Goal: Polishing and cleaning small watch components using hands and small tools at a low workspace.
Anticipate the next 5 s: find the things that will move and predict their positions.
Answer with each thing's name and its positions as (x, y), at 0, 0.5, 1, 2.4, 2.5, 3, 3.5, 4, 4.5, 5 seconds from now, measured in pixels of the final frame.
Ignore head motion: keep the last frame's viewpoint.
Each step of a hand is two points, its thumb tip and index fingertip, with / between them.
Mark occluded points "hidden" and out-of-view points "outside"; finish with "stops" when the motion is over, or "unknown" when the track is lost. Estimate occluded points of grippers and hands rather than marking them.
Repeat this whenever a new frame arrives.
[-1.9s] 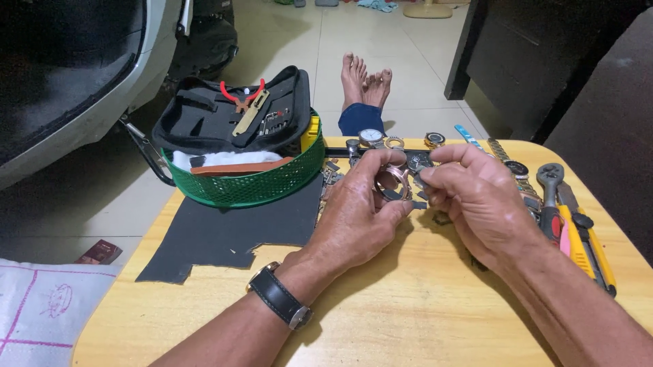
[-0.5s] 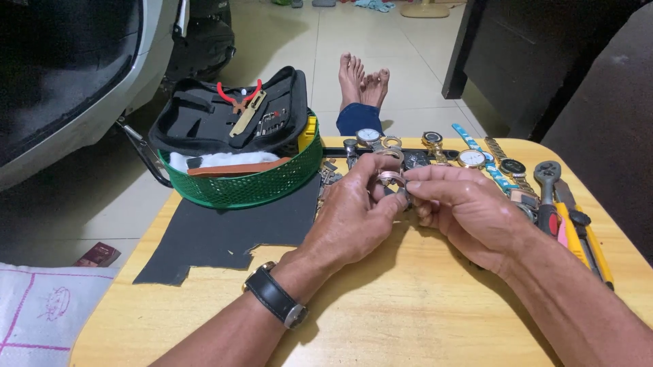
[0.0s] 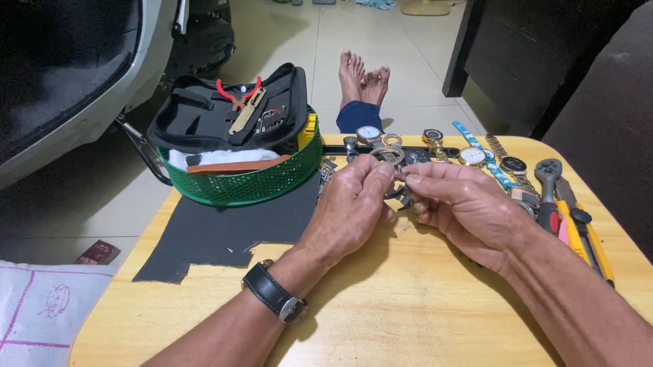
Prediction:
small sandpaper piece: (402, 176) (405, 174) (407, 173) (408, 171) (408, 172) (408, 171) (407, 171) (419, 163) (411, 167) (421, 162)
left hand: (387, 169)/(384, 195) (383, 166)/(394, 190) (390, 169)/(398, 194) (390, 170)/(402, 192) (388, 170)/(400, 192) (387, 168)/(398, 191) (388, 169)/(400, 192) (388, 169)/(408, 178) stops
right hand: (415, 179)/(400, 173) (418, 173)/(405, 170) (421, 175)/(407, 168) (421, 169)/(415, 164) (417, 171)/(413, 166) (415, 172)/(412, 164) (417, 170)/(412, 165) (426, 163)/(427, 151) (421, 163)/(423, 155) (427, 160)/(430, 154)

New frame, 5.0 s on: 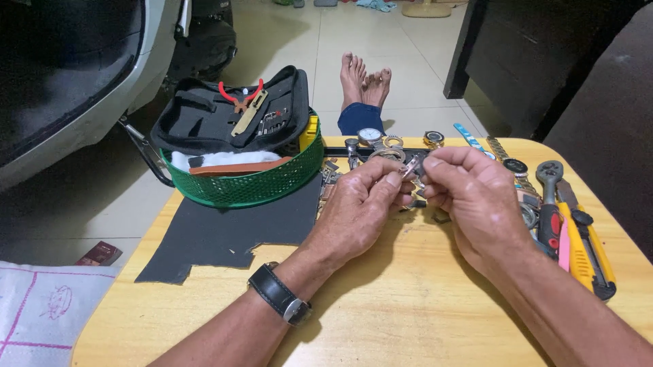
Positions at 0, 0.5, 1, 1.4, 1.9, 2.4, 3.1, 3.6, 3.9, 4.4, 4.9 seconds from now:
rose-gold watch case: (404, 173) (402, 181) (395, 182) (400, 185) (401, 184) (402, 184) (403, 188) stops
small sandpaper piece: (422, 163) (411, 170) (401, 169) (404, 173) (408, 171) (406, 173) (405, 178) (407, 177) (411, 176) stops
left hand: (393, 176)/(410, 177) (400, 181)/(412, 182) (397, 181)/(413, 179) (393, 182)/(407, 172) (392, 184)/(406, 172) stops
right hand: (429, 161)/(432, 155) (421, 171)/(424, 165) (398, 180)/(407, 164) (411, 181)/(413, 167) (410, 182)/(420, 164) (410, 180)/(419, 167) (413, 179)/(420, 171) (410, 175)/(418, 171) (414, 174)/(420, 170) (416, 176)/(418, 173) (415, 179)/(420, 174)

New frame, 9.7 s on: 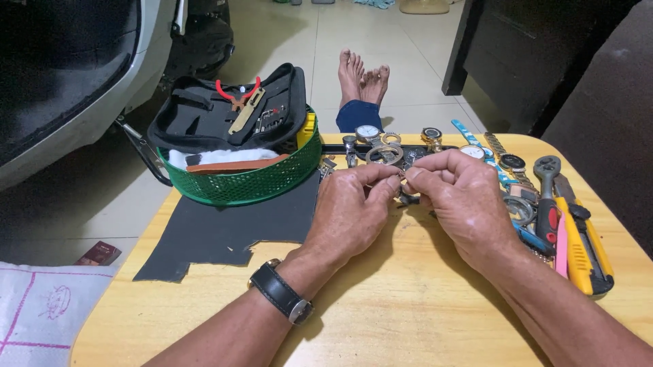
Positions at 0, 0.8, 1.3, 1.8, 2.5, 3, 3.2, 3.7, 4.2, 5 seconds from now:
rose-gold watch case: (402, 185) (402, 184) (403, 185) (402, 185) (405, 185) (403, 171) (403, 174) stops
small sandpaper piece: (404, 172) (406, 174) (405, 174) (405, 174) (408, 172) (415, 164) (413, 164) (412, 169) stops
left hand: (390, 182)/(402, 173) (390, 183)/(401, 172) (388, 183)/(401, 171) (390, 182)/(402, 172) (396, 185)/(408, 176) (401, 174)/(412, 170) (394, 172)/(409, 173) (393, 177)/(410, 178) stops
right hand: (408, 175)/(413, 169) (409, 177)/(412, 171) (408, 175)/(411, 171) (410, 176)/(411, 170) (414, 173)/(415, 167) (422, 166)/(422, 159) (422, 167)/(421, 161) (420, 173)/(422, 166) stops

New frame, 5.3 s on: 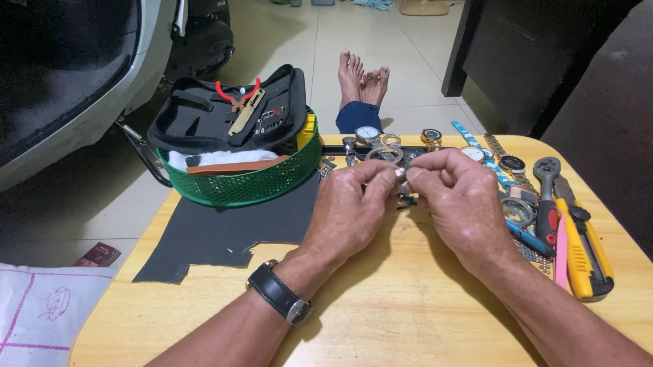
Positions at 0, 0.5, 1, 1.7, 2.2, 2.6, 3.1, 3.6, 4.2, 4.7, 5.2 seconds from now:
small sandpaper piece: (406, 172) (408, 172) (410, 170) (410, 172) (410, 172) (407, 173) (406, 173) (407, 171) (412, 166) (408, 167) (423, 162)
right hand: (414, 175)/(412, 166) (416, 175)/(412, 166) (417, 175)/(413, 166) (416, 176)/(413, 168) (417, 175)/(413, 166) (414, 175)/(411, 166) (414, 176)/(409, 168) (412, 170)/(411, 161) (417, 167)/(423, 153) (416, 176)/(416, 162) (429, 165)/(430, 151)

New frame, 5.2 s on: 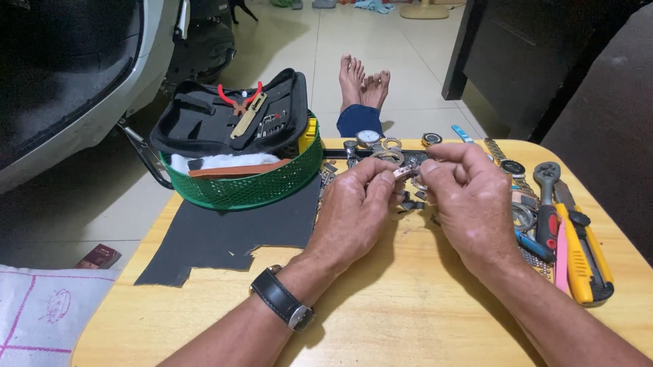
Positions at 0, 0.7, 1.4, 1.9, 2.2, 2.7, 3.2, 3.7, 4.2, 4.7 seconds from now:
small sandpaper piece: (423, 164) (401, 170) (409, 165) (403, 169) (427, 159) (408, 170) (405, 170) stops
left hand: (384, 175)/(402, 174) (390, 178)/(408, 186) (397, 180)/(412, 184) (392, 179)/(409, 187) (387, 174)/(404, 176) (402, 184)/(415, 184) (399, 184)/(411, 180) (399, 186)/(410, 179) (395, 178)/(408, 179) (390, 179)/(404, 181)
right hand: (430, 167)/(430, 153) (414, 176)/(402, 165) (426, 170)/(412, 159) (423, 174)/(408, 164) (442, 163)/(430, 151) (419, 176)/(411, 165) (418, 176)/(408, 165) (422, 177)/(408, 166) (404, 180)/(400, 166) (417, 176)/(403, 167)

